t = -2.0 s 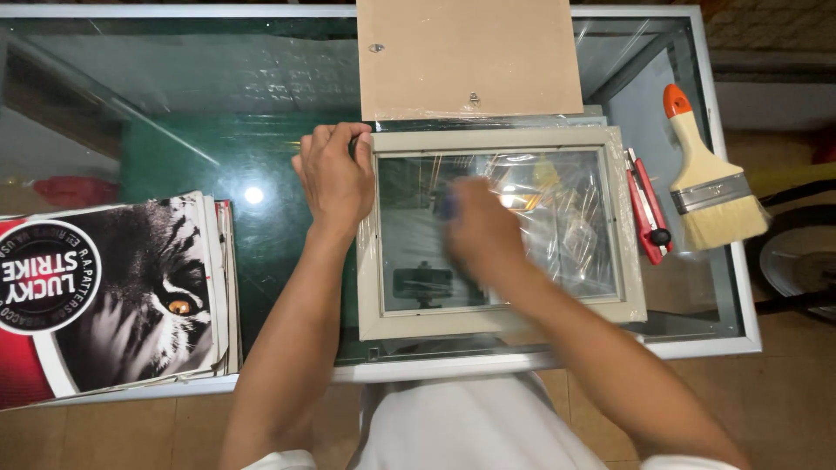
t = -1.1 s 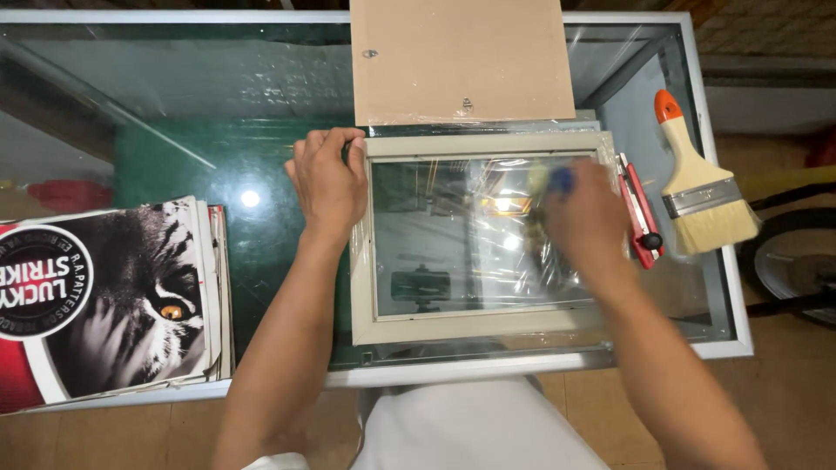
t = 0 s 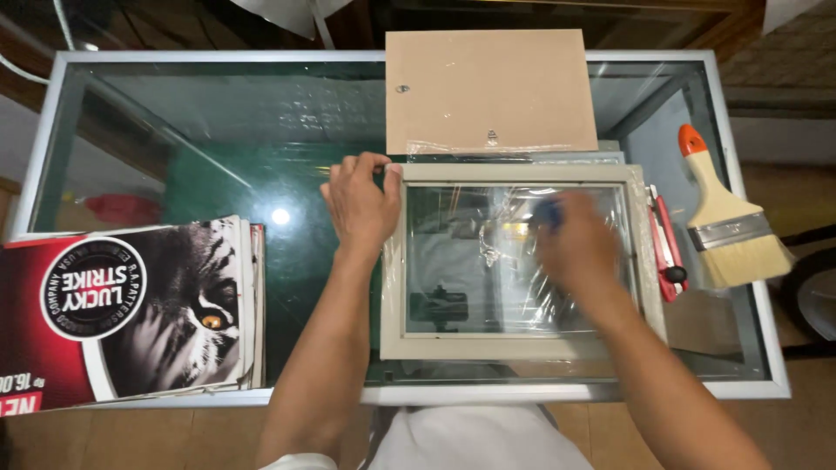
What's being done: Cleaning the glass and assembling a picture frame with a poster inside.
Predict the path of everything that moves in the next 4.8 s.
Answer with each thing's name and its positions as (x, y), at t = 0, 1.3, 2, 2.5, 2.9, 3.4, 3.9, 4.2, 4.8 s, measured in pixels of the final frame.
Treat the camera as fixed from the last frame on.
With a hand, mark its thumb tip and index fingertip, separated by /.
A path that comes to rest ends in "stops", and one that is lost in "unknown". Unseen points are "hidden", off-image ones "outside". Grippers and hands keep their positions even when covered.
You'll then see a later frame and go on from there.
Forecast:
small blue cloth: (546, 213) (456, 262) (508, 215) (533, 204) (567, 238) (598, 286) (432, 281) (618, 265) (542, 228)
right hand: (538, 229)/(546, 209) (462, 269)/(455, 245) (507, 235)/(500, 208) (530, 226)/(525, 198) (565, 255)/(559, 227) (589, 303)/(593, 273) (441, 298)/(439, 268) (609, 280)/(620, 264) (534, 246)/(540, 224)

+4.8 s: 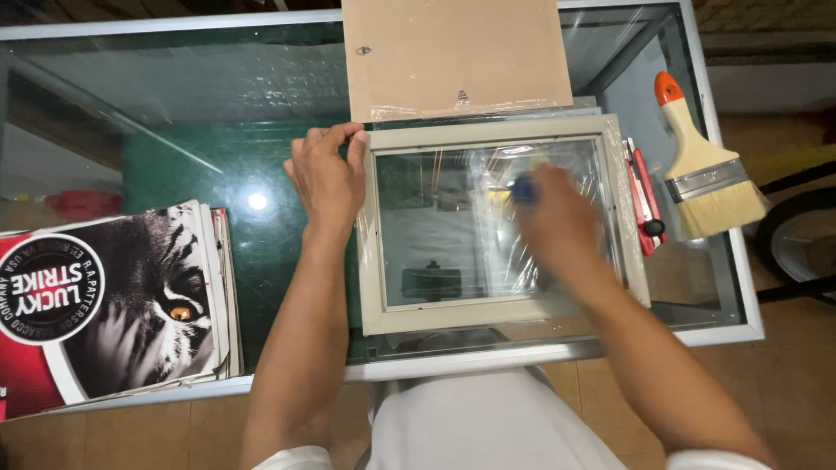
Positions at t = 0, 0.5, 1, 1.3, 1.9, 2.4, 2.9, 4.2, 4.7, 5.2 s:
small blue cloth: (525, 191) (381, 222) (538, 167) (374, 162) (374, 172) (548, 157) (594, 260) (385, 252) (523, 199) (567, 163)
right hand: (518, 210)/(523, 187) (400, 236)/(400, 209) (528, 189)/(537, 176) (390, 179)/(385, 166) (391, 191)/(388, 178) (555, 182)/(552, 163) (616, 269)/(608, 263) (411, 252)/(400, 235) (526, 213)/(525, 195) (564, 178)/(575, 163)

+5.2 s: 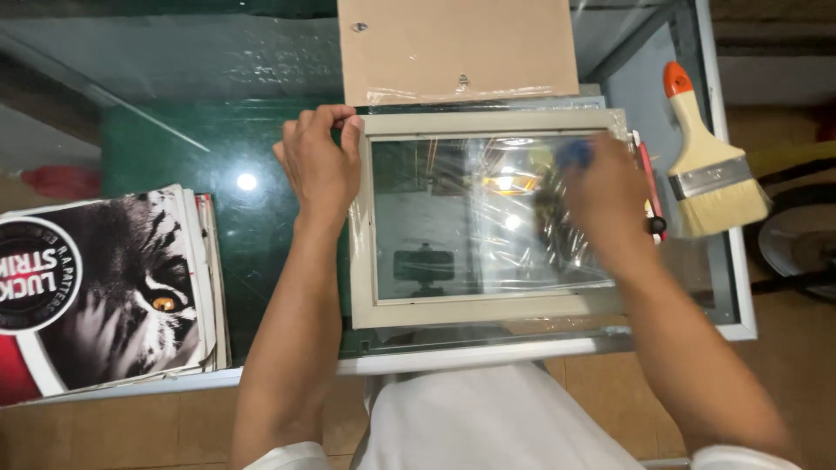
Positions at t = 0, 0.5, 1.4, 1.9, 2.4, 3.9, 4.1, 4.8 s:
small blue cloth: (573, 155) (432, 148) (402, 294) (378, 147) (603, 140) (380, 236) (512, 202) (504, 169)
right hand: (571, 171)/(581, 156) (454, 166)/(456, 144) (420, 282)/(405, 278) (400, 158)/(398, 147) (607, 157)/(613, 160) (402, 248)/(396, 222) (506, 217)/(510, 194) (507, 180)/(510, 166)

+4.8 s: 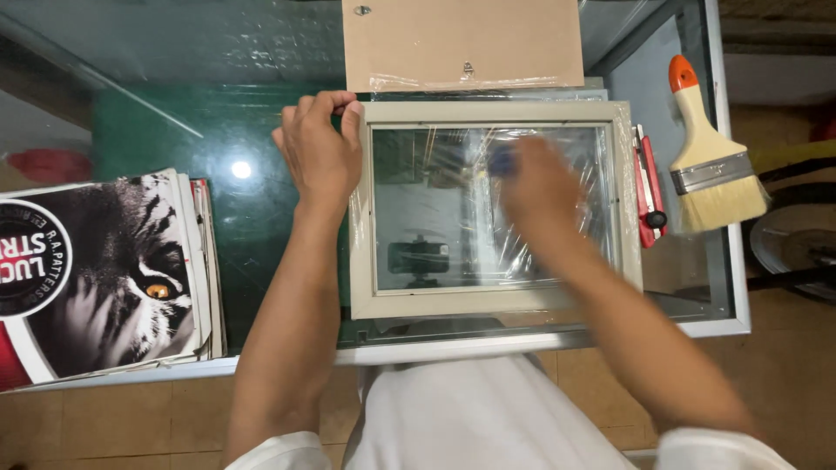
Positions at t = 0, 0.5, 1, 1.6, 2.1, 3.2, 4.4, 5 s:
small blue cloth: (502, 162) (365, 160) (606, 150) (415, 276) (593, 230) (452, 163) (381, 155) (613, 126)
right hand: (504, 174)/(507, 159) (390, 169)/(384, 148) (604, 176)/(612, 162) (444, 278)/(428, 269) (581, 242)/(573, 216) (462, 170)/(465, 157) (395, 162)/(394, 158) (611, 137)/(616, 138)

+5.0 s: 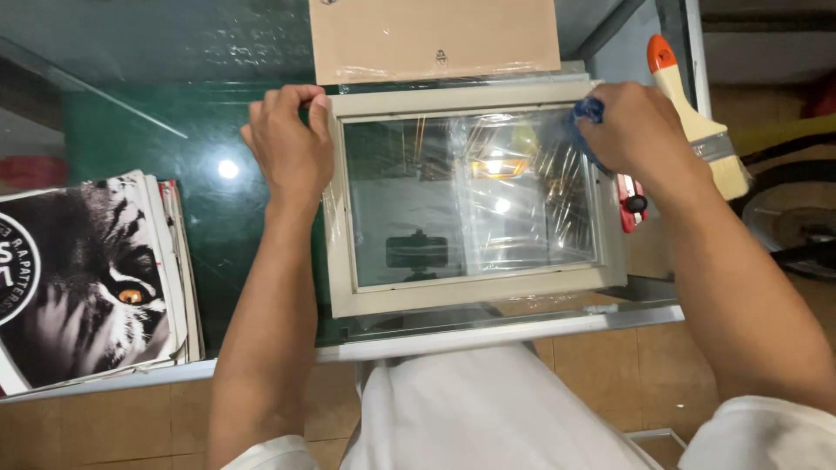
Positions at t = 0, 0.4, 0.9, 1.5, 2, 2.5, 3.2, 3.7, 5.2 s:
small blue cloth: (588, 112) (591, 266) (413, 266) (495, 236) (557, 213) (484, 187) (463, 157) hidden (432, 220)
right hand: (586, 124)/(591, 125) (598, 274)/(586, 265) (441, 255)/(415, 257) (386, 228)/(372, 234) (586, 220)/(537, 200) (517, 181)/(470, 181) (488, 165)/(462, 155) (373, 152)/(356, 148) (450, 235)/(450, 215)

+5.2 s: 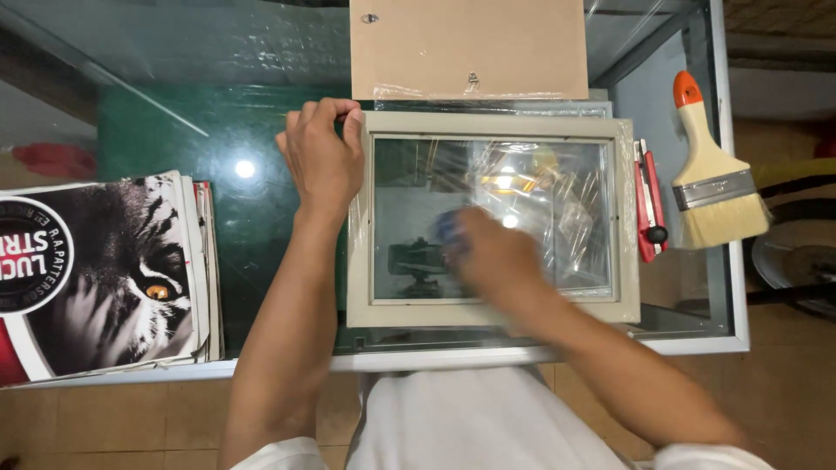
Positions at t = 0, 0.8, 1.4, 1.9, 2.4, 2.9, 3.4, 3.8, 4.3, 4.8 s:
small blue cloth: (449, 231) (553, 178) (460, 209) (505, 189) (475, 187) (407, 173) (377, 200) (526, 190) (603, 235) (527, 205)
left hand: (360, 113)/(355, 114) (358, 112)/(355, 106) (377, 118)/(359, 108) (369, 116)/(357, 110) (363, 116)/(355, 112) stops
right hand: (466, 247)/(468, 227) (538, 184)/(550, 182) (467, 213)/(472, 203) (502, 208)/(501, 193) (501, 203)/(496, 183) (427, 176)/(432, 172) (409, 203)/(407, 189) (521, 208)/(530, 200) (586, 245)/(601, 235) (526, 233)/(526, 209)

